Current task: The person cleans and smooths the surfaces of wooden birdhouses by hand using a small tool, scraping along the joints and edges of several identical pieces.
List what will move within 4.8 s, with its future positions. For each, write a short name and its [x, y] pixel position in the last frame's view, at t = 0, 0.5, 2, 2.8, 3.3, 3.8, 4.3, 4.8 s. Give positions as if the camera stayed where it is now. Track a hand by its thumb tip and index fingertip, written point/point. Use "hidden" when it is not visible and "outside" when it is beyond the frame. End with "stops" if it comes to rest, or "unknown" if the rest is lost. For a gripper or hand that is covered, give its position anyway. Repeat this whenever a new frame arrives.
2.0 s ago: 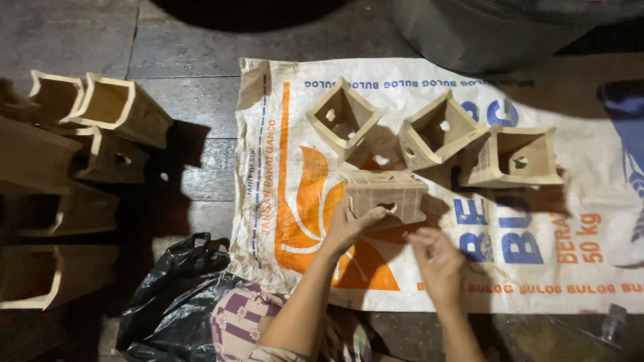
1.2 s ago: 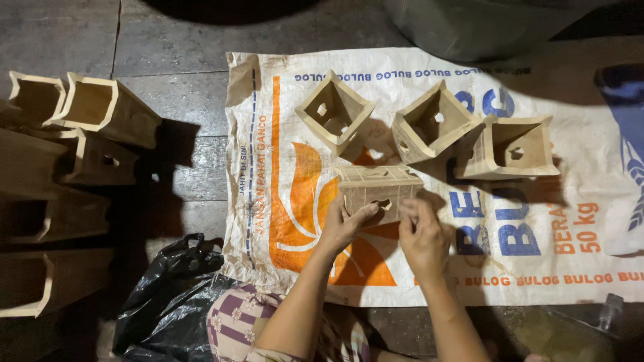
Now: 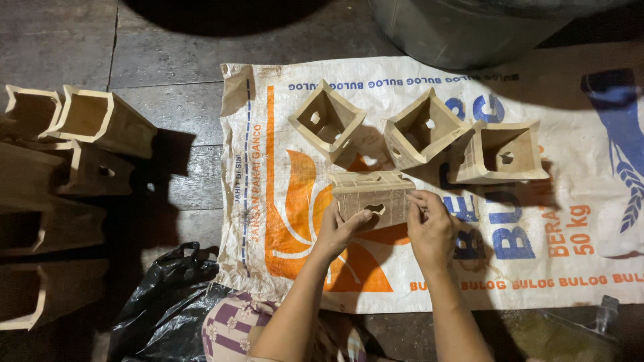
tan wooden birdhouse with keyhole openings: [372, 199] [374, 201] [381, 212] stops
small thin scraping tool: [412, 196] hidden [409, 211] [417, 205] [414, 230] [386, 208] [381, 213] [378, 214]
left hand: [374, 213]/[366, 198] [365, 210]/[374, 203] [366, 205]/[365, 207] [362, 206]/[358, 212] [359, 206]/[361, 208] [332, 196]/[358, 190] [332, 200]/[358, 181] [327, 210]/[358, 191]
right hand: [412, 205]/[412, 197] [429, 250]/[432, 236] [409, 215]/[407, 210] [422, 210]/[422, 203] [417, 243]/[416, 234] [388, 212]/[390, 203] [384, 219]/[381, 214] [379, 217]/[381, 210]

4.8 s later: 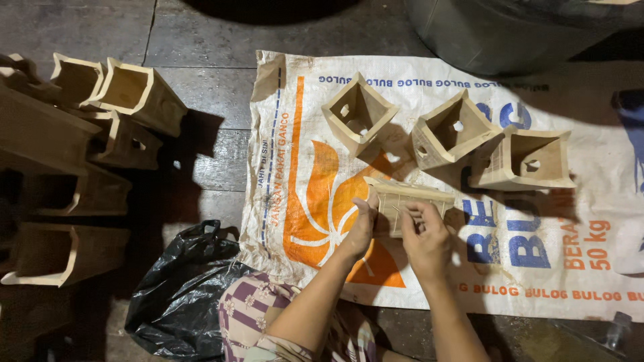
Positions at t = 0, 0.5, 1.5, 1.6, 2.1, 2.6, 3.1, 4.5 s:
small thin scraping tool: [404, 208] [414, 207] [436, 204] [433, 198] [429, 196] [444, 213] [441, 194] [403, 198]
left hand: [354, 200]/[384, 185] [353, 191]/[393, 178] [406, 217]/[397, 191] [405, 214]/[396, 189] [403, 212]/[393, 192] [400, 210]/[392, 193] [401, 210]/[390, 186] [375, 196]/[393, 171]
right hand: [404, 212]/[407, 204] [389, 213]/[387, 208] [442, 207]/[448, 201] [438, 199]/[443, 192] [428, 200]/[426, 196] [450, 221]/[453, 216] [442, 198]/[442, 193] [409, 204]/[407, 197]

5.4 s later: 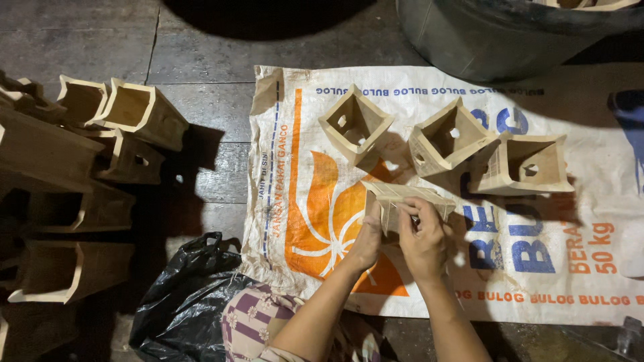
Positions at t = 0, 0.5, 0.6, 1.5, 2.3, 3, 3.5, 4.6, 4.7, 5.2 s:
tan wooden birdhouse with keyhole openings: [408, 209] [411, 215] [409, 222] [414, 218] [410, 217] [407, 215] [409, 216] [415, 227] [415, 224] [404, 213]
small thin scraping tool: [396, 205] [414, 210] [417, 211] [445, 219] [427, 232] [401, 214] [404, 236] hidden hidden [435, 214]
left hand: [369, 208]/[398, 187] [351, 203]/[396, 202] [353, 198]/[395, 200] [392, 216]/[393, 227] [356, 207]/[372, 238] [362, 214]/[394, 227] [355, 207]/[373, 239] [390, 207]/[403, 210] [394, 224]/[399, 214] [402, 211]/[402, 208]
right hand: [401, 208]/[404, 202] [389, 270]/[386, 260] [400, 282]/[395, 272] [444, 224]/[446, 219] [430, 240]/[434, 229] [404, 220]/[401, 217] [407, 243]/[409, 238] [399, 270]/[393, 267] [419, 273]/[411, 270] [434, 222]/[438, 216]

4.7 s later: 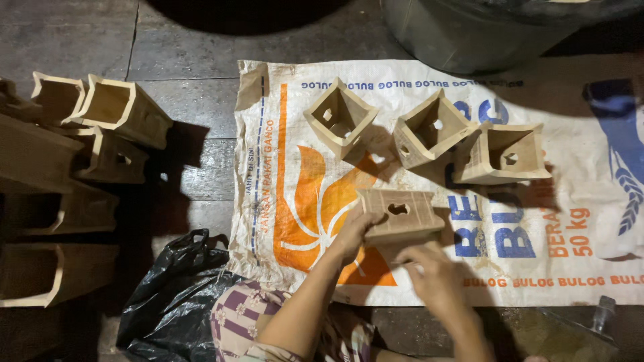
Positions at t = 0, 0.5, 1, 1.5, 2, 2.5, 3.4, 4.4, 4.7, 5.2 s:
tan wooden birdhouse with keyhole openings: [401, 216] [389, 206] stops
small thin scraping tool: hidden [420, 206] [413, 202] [405, 231] [380, 199] hidden hidden [431, 233] [423, 213] [410, 199]
left hand: [381, 218]/[385, 207] [387, 204]/[388, 201] [382, 203]/[382, 201] [339, 192]/[373, 189] [354, 183]/[376, 199] [354, 187]/[374, 200] [352, 191]/[373, 205] [357, 193]/[364, 204] [385, 211]/[376, 212] [378, 209]/[374, 204]
right hand: [406, 265]/[398, 262] [419, 214]/[423, 208] [416, 203]/[409, 201] [409, 237]/[410, 233] [385, 202]/[384, 197] [386, 246]/[381, 242] [370, 204]/[365, 199] [435, 242]/[438, 236] [425, 218]/[432, 211] [414, 206]/[416, 200]

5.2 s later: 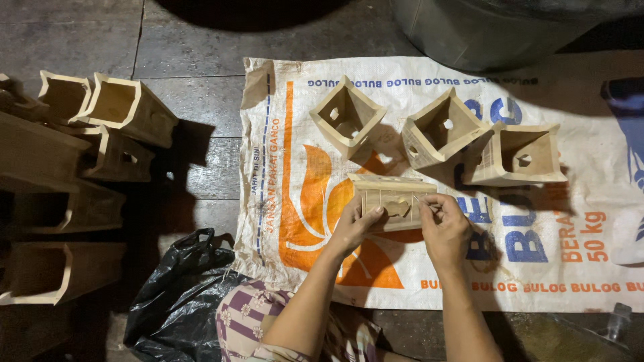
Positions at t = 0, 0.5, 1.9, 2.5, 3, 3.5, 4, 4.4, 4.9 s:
tan wooden birdhouse with keyhole openings: [393, 203] [395, 203] [404, 225] [398, 238] [399, 239] [399, 205] stops
small thin scraping tool: [419, 199] [415, 226] hidden [408, 236] [409, 237] [420, 221] [430, 205] [420, 201] [433, 217]
left hand: [386, 209]/[382, 204] [386, 206]/[381, 212] [389, 230]/[389, 214] [390, 245]/[390, 223] [397, 248]/[399, 224] [389, 216]/[382, 189] [383, 207]/[381, 191] stops
right hand: [423, 206]/[425, 200] [414, 236]/[415, 230] [452, 248]/[447, 237] [412, 242]/[409, 226] [414, 239]/[412, 229] [450, 217]/[458, 215] [435, 213]/[440, 201] [428, 202]/[426, 198] [425, 244]/[423, 235]

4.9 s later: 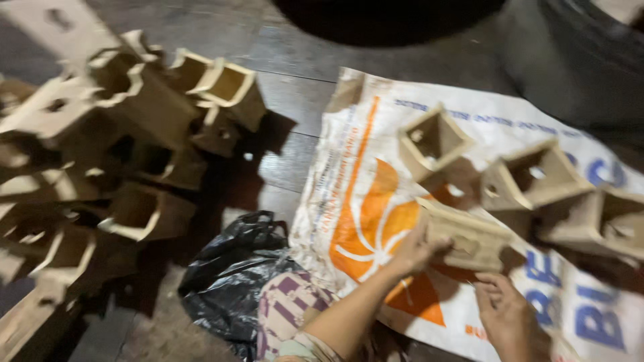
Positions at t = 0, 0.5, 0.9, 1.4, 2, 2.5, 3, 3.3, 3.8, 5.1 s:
tan wooden birdhouse with keyhole openings: [464, 237] [467, 246] [469, 247] [468, 246] [462, 242] [460, 238] [450, 237] [456, 244] [467, 285] [458, 283]
small thin scraping tool: [501, 264] [511, 285] [508, 253] [500, 254] [469, 250] [458, 229] [498, 268] [524, 295] [546, 311] [488, 281]
left hand: [449, 239]/[444, 221] [458, 239]/[467, 247] [454, 244]/[458, 233] [458, 249]/[461, 232] [424, 223]/[438, 216] [443, 221]/[442, 219] [418, 218]/[442, 224] [456, 255]/[451, 232] [443, 267]/[431, 276] [448, 290]/[435, 277]
right hand: [481, 290]/[481, 279] [513, 294]/[529, 282] [508, 262]/[519, 252] [499, 263]/[498, 254] [473, 259]/[483, 249] [460, 239]/[462, 228] [436, 328]/[435, 312] [533, 308]/[543, 292] [556, 337]/[563, 316] [494, 293]/[499, 281]

